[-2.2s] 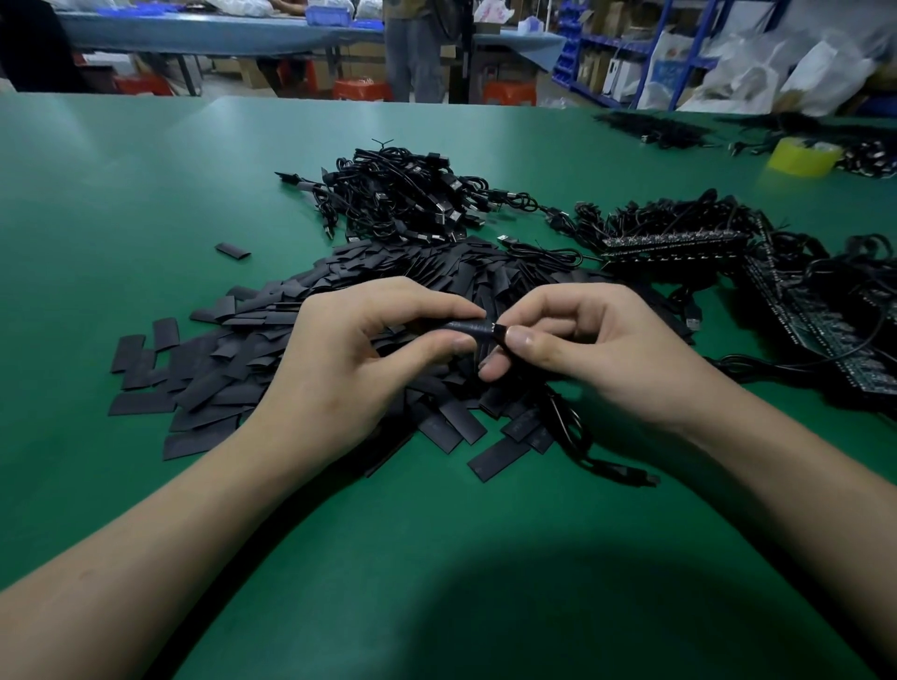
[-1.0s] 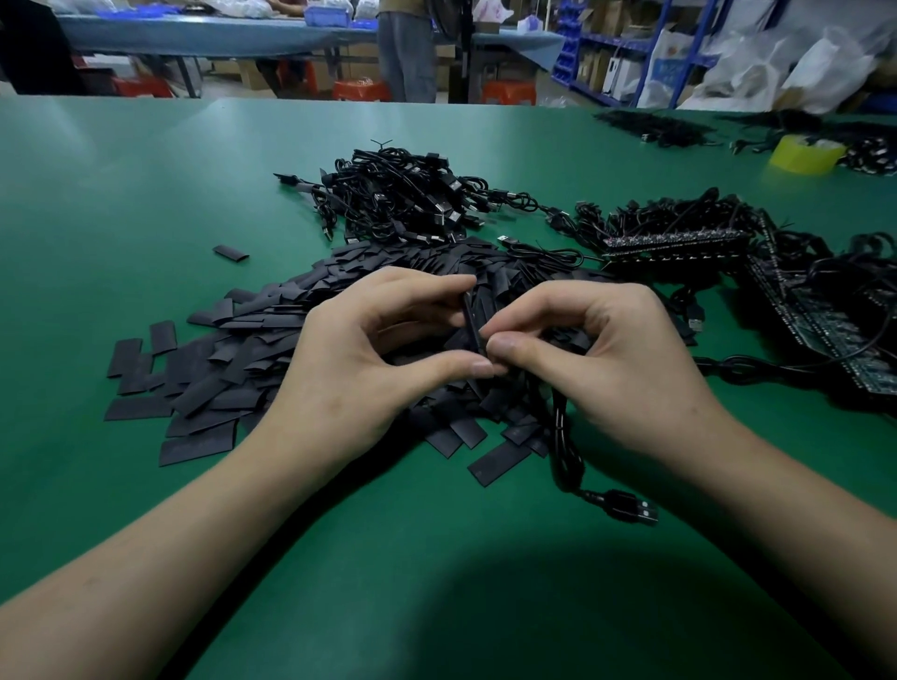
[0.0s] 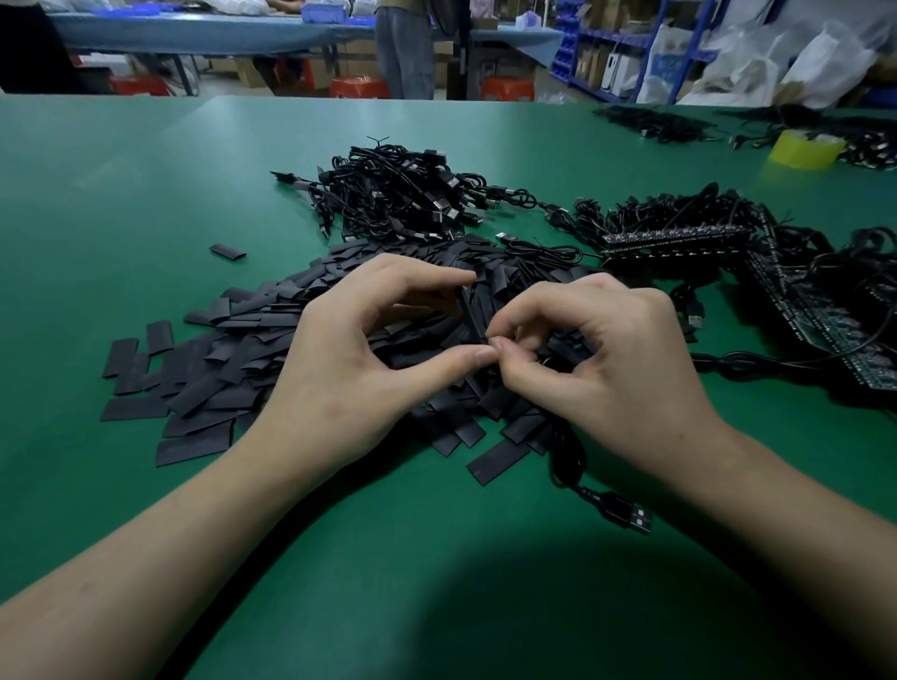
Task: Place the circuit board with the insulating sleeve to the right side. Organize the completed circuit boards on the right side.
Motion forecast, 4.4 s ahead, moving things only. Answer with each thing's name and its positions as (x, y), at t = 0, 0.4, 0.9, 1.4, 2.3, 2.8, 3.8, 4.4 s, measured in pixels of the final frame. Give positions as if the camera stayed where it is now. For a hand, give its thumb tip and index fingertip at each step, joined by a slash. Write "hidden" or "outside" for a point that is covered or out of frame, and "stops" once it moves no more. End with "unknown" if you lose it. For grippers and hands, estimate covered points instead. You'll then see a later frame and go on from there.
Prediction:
black USB cable with sleeved circuit board: (565, 451) (522, 418) (493, 304) (455, 93) (380, 142) stops
green circuit board panel with black cables: (673, 236) (673, 236) (673, 236) (673, 236) (673, 236) (673, 236) (701, 231) (696, 218)
left hand: (487, 344)/(469, 274) (459, 314)/(430, 236) (416, 270)/(381, 226) (418, 271)/(357, 205) (447, 313)/(445, 281) (549, 279)/(542, 270) (659, 243)/(644, 237) (638, 211)/(651, 207)
right hand: (499, 341)/(497, 343) (489, 334)/(488, 309) (482, 350)/(522, 368) (463, 124)/(482, 134) (485, 275)/(488, 256) (505, 308)/(496, 269) (620, 272)/(631, 241) (610, 280)/(635, 249)

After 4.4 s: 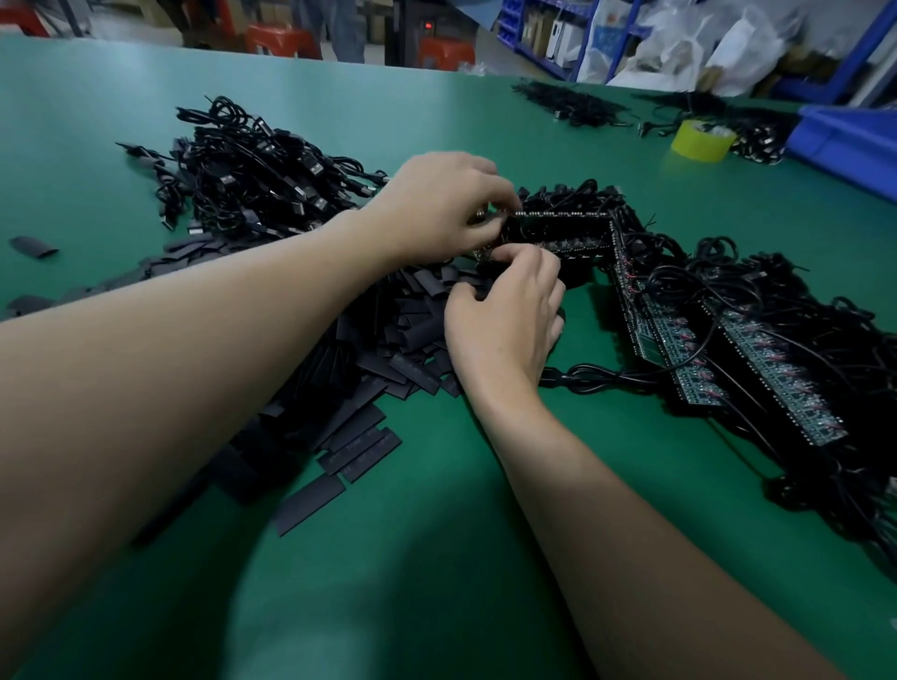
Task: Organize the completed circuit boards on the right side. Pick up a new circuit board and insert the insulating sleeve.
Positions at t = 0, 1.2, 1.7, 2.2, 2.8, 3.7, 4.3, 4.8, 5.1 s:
green circuit board panel with black cables: (558, 222) hidden (186, 333) (283, 260) (372, 339) (341, 363) (347, 422) (333, 407) (333, 407)
black USB cable with small circuit board: hidden hidden hidden hidden hidden (238, 381) (181, 319) (330, 149) (231, 318)
flat black insulating sleeve: hidden hidden hidden hidden hidden hidden hidden (153, 437) (164, 411)
right hand: (471, 286)/(496, 253) (533, 241)/(519, 208) unknown

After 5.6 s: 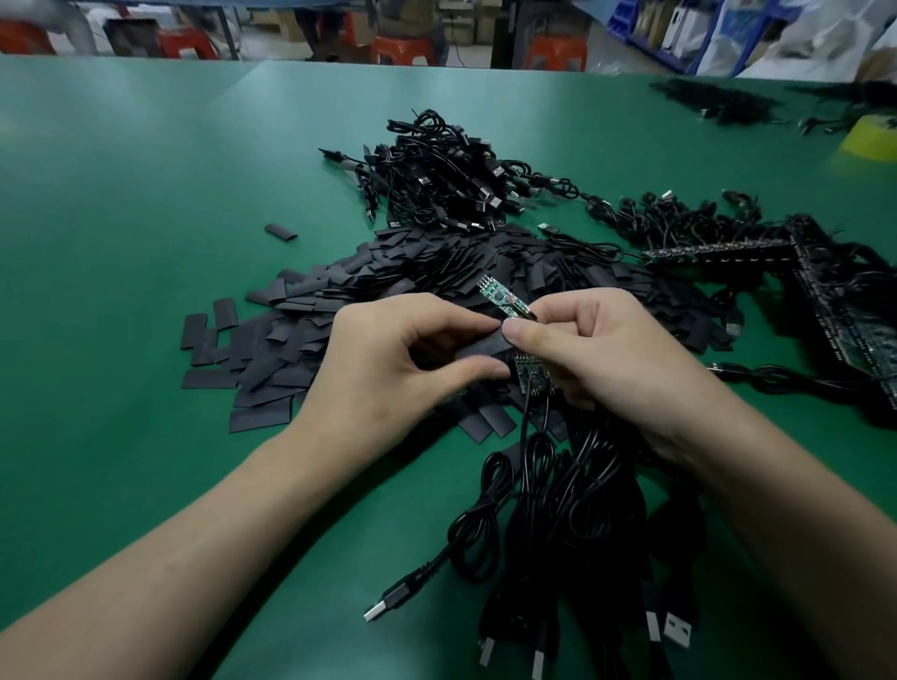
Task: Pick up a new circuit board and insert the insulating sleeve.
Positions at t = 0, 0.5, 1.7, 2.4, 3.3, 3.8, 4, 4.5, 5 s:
black USB cable with small circuit board: (505, 297) (512, 324) (505, 364) (515, 362) (516, 363) (515, 361) (514, 346) (507, 347) (507, 354)
flat black insulating sleeve: (484, 345) (467, 323) (473, 355) (493, 361) (494, 361) (494, 359) (490, 339) (486, 316) (488, 320)
left hand: (502, 366)/(492, 324) (467, 332)/(464, 306) (477, 366)/(476, 331) (491, 368)/(493, 340) (498, 367)/(503, 337) (497, 366)/(500, 336) (496, 346)/(493, 310) (499, 345)/(473, 293) (511, 365)/(478, 296)
right hand: (504, 319)/(513, 359) (530, 314)/(564, 377) (515, 348)/(555, 398) (506, 345)/(542, 402) (510, 346)/(524, 407) (516, 349)/(526, 386) (518, 339)/(524, 369) (506, 353)/(512, 362) (514, 351)/(510, 355)

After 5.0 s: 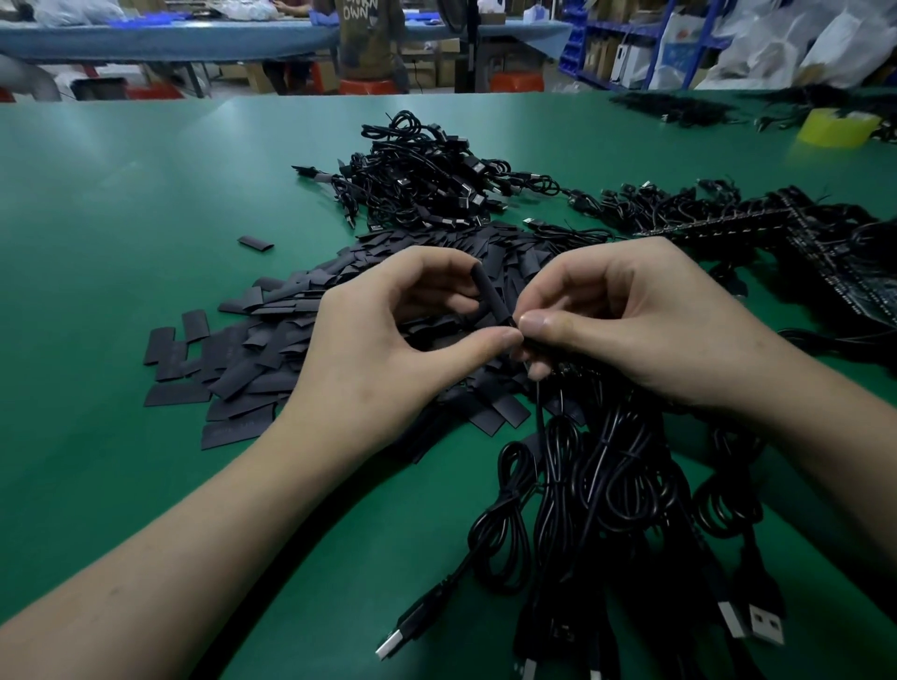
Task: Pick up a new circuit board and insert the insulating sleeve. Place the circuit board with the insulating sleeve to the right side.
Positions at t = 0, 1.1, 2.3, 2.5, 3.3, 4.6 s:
green circuit board panel with black cables: (582, 346) (582, 346) (582, 346) (582, 346) (582, 346) (563, 339)
black USB cable with small circuit board: (516, 328) (519, 323) (544, 215) (489, 103) (407, 139) hidden
flat black insulating sleeve: (491, 293) (500, 284) (456, 125) (397, 70) hidden hidden
left hand: (522, 338)/(477, 270) (511, 329)/(487, 256) (441, 261)/(392, 201) (452, 275)/(440, 243) (478, 289)/(466, 322) (529, 330)/(525, 353)
right hand: (522, 324)/(519, 329) (533, 328)/(529, 327) (548, 242)/(555, 265) (480, 120)/(507, 148) (439, 197)/(438, 194) (525, 336)/(530, 338)

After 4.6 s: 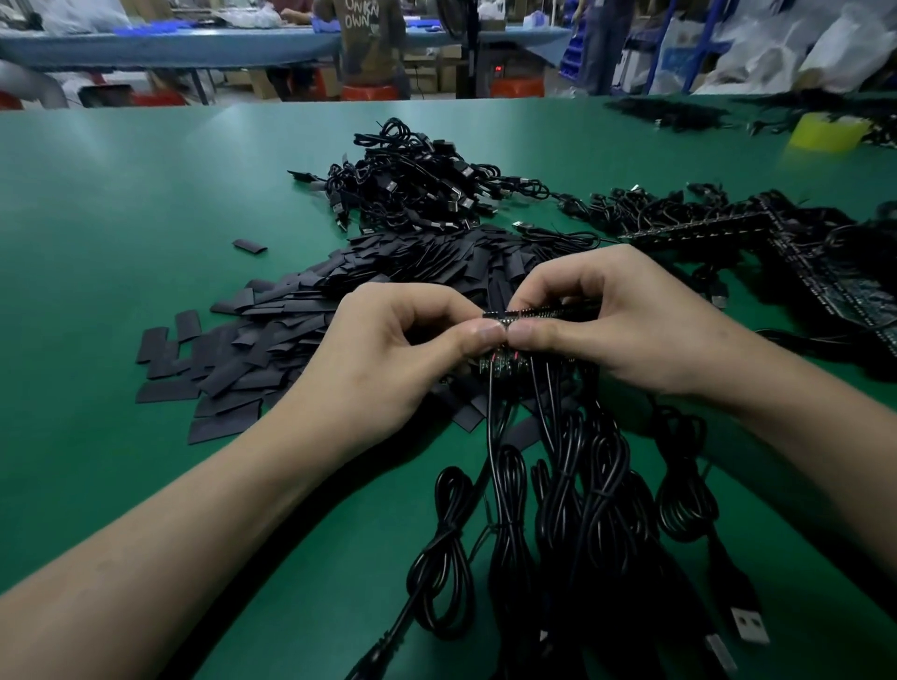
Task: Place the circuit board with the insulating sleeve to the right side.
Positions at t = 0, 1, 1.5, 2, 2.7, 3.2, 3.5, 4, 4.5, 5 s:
green circuit board panel with black cables: (533, 336) (606, 347) (639, 351) stops
black USB cable with small circuit board: (492, 344) (465, 288) (563, 198) (504, 277) (520, 290) (501, 315) (503, 334) (499, 346) (502, 339) (498, 319)
flat black insulating sleeve: hidden hidden (491, 403) (486, 316) (462, 300) (462, 308) (469, 335) (471, 345) (480, 340) (469, 320)
left hand: (501, 328)/(498, 350) (448, 258)/(460, 268) (494, 405)/(498, 383) (474, 313)/(481, 306) (457, 307)/(456, 287) (462, 321)/(459, 293) (466, 345)/(463, 310) (469, 351)/(472, 322) (489, 346)/(488, 319) (475, 329)/(478, 304)
right hand: (500, 334)/(505, 337) (461, 294)/(452, 318) (581, 202)/(578, 232) (499, 310)/(514, 340) (533, 282)/(561, 340) (515, 311)/(546, 365) (509, 323)/(545, 374) (507, 343)/(537, 385) (503, 331)/(500, 345) (506, 327)/(505, 319)

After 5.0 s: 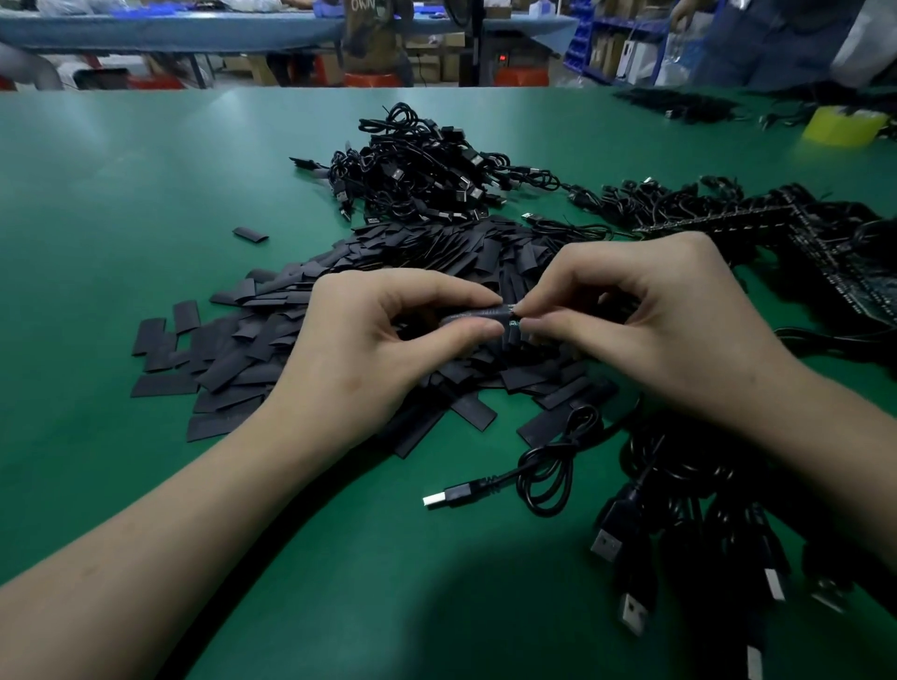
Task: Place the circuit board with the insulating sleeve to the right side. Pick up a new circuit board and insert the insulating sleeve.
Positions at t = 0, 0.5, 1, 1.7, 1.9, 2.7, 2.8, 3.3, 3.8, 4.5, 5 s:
green circuit board panel with black cables: (657, 350) (657, 350) (657, 350) (657, 350) (657, 350) (657, 350) (657, 350) (657, 350) (657, 350) (639, 349) (538, 350)
black USB cable with small circuit board: (514, 314) (521, 303) (516, 315) (503, 319) (506, 313) (508, 292) (523, 288) (352, 88) (320, 145) (391, 111) (391, 111)
flat black insulating sleeve: (484, 315) (492, 304) (477, 290) (482, 291) (485, 285) (456, 254) (424, 241) (304, 92) (295, 123) (335, 126) (335, 126)
left hand: (490, 325)/(493, 298) (493, 316)/(493, 284) (485, 305)/(461, 262) (512, 336)/(481, 262) (520, 324)/(479, 251) (485, 275)/(450, 236) (460, 255)/(423, 225) (469, 274)/(440, 232) (487, 295)/(475, 268) (485, 303)/(490, 291) (517, 326)/(512, 337)
right hand: (523, 323)/(522, 314) (534, 312)/(525, 292) (527, 318)/(518, 316) (514, 319)/(495, 312) (520, 316)/(499, 314) (527, 300)/(517, 299) (533, 323)/(541, 318) (380, 110)/(416, 120) (349, 168)/(353, 162) (611, 337)/(627, 333) (508, 322)/(506, 311)

